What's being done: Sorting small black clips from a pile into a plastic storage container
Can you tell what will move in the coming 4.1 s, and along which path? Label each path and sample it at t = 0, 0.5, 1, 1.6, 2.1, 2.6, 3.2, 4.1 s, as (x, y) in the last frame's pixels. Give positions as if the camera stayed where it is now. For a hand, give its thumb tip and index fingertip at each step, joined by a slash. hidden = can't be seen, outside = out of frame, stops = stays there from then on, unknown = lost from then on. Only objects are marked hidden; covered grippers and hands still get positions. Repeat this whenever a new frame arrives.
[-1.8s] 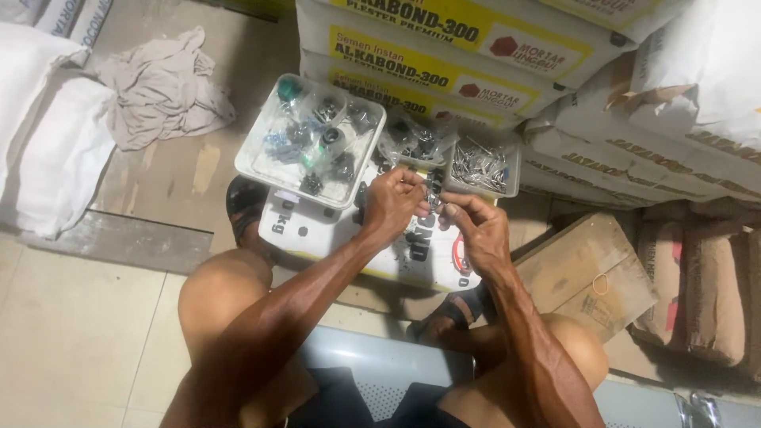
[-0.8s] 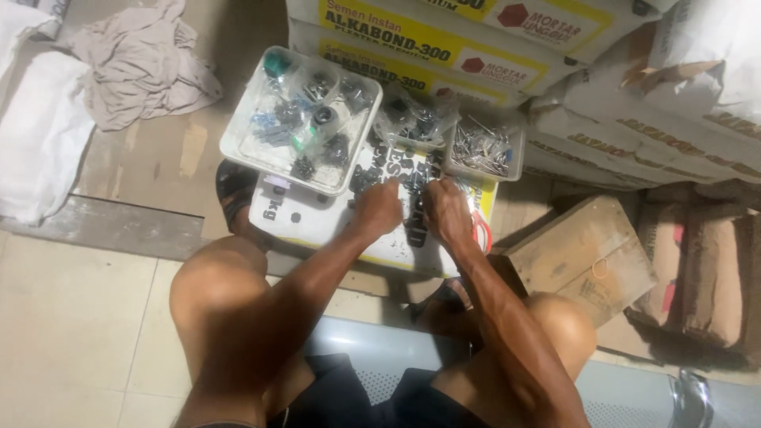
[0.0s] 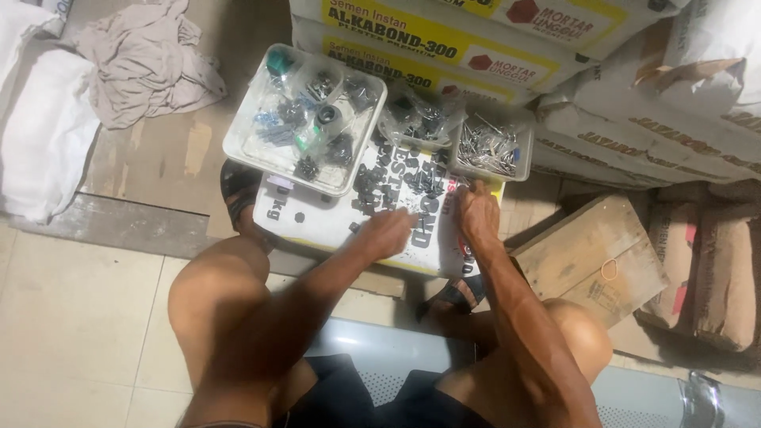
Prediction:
left hand: (404, 227)/(408, 230) (410, 227)/(417, 220) (391, 200)/(390, 203) (408, 175)/(408, 167) (420, 180)/(422, 174) (409, 207)/(410, 203) (372, 209)/(374, 204) (392, 200)/(389, 189)
right hand: (463, 206)/(460, 206) (446, 207)/(447, 199) (453, 204)/(452, 199) (435, 185)/(435, 179) (431, 187)/(431, 180) (432, 208)/(436, 197) (466, 192)/(467, 200) (447, 193)/(444, 190)

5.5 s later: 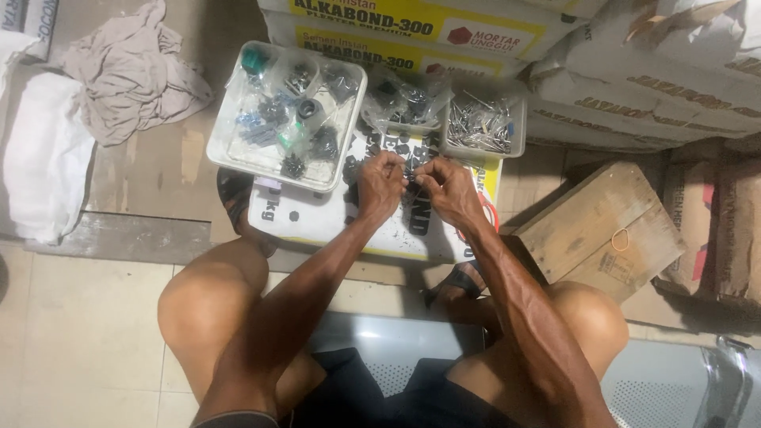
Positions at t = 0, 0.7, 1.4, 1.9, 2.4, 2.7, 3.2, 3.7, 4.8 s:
left hand: (397, 166)/(404, 162) (382, 178)/(387, 175) (382, 188)/(381, 189) (394, 173)/(394, 166) (415, 176)/(420, 172) (415, 172)/(424, 170) (379, 187)/(379, 185) (364, 188)/(365, 183) (394, 172)/(396, 171)
right hand: (419, 176)/(416, 174) (433, 176)/(433, 172) (469, 185)/(468, 190) (427, 187)/(426, 178) (424, 181)/(423, 173) (427, 175)/(431, 173) (469, 168)/(473, 168) (477, 175)/(474, 167) (460, 179)/(456, 176)

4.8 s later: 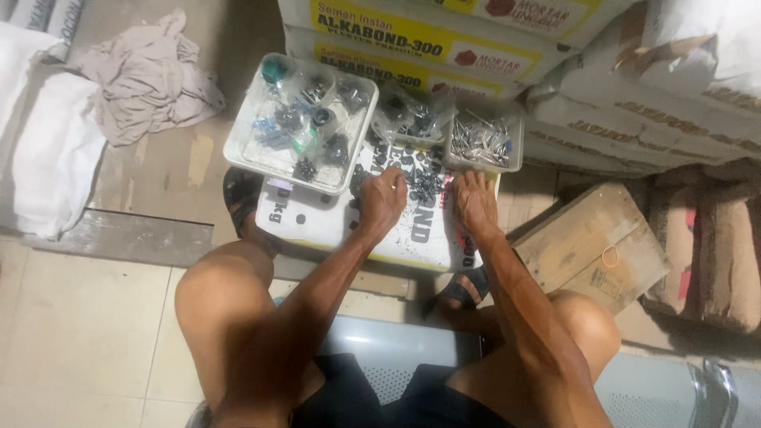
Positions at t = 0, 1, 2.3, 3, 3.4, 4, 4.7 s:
small metal screw with black clip: hidden hidden (426, 190) (419, 174) (426, 173) hidden hidden
left hand: (402, 180)/(404, 180) (414, 166)/(413, 163) (420, 187)/(420, 193) (407, 171)/(414, 165) (422, 172)/(424, 168) (402, 202)/(400, 196) (386, 177)/(387, 172)
right hand: (461, 192)/(458, 190) (457, 167)/(453, 169) (431, 194)/(430, 191) (422, 187)/(420, 164) (433, 179)/(433, 168) (447, 197)/(448, 196) (481, 190)/(477, 185)

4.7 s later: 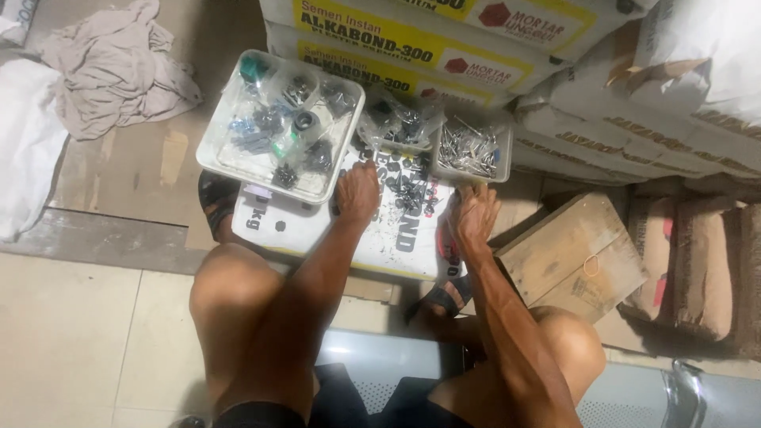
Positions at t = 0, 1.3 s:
left hand: (369, 182)/(370, 176) (403, 187)/(405, 182)
right hand: (466, 197)/(462, 191) (420, 206)/(423, 206)

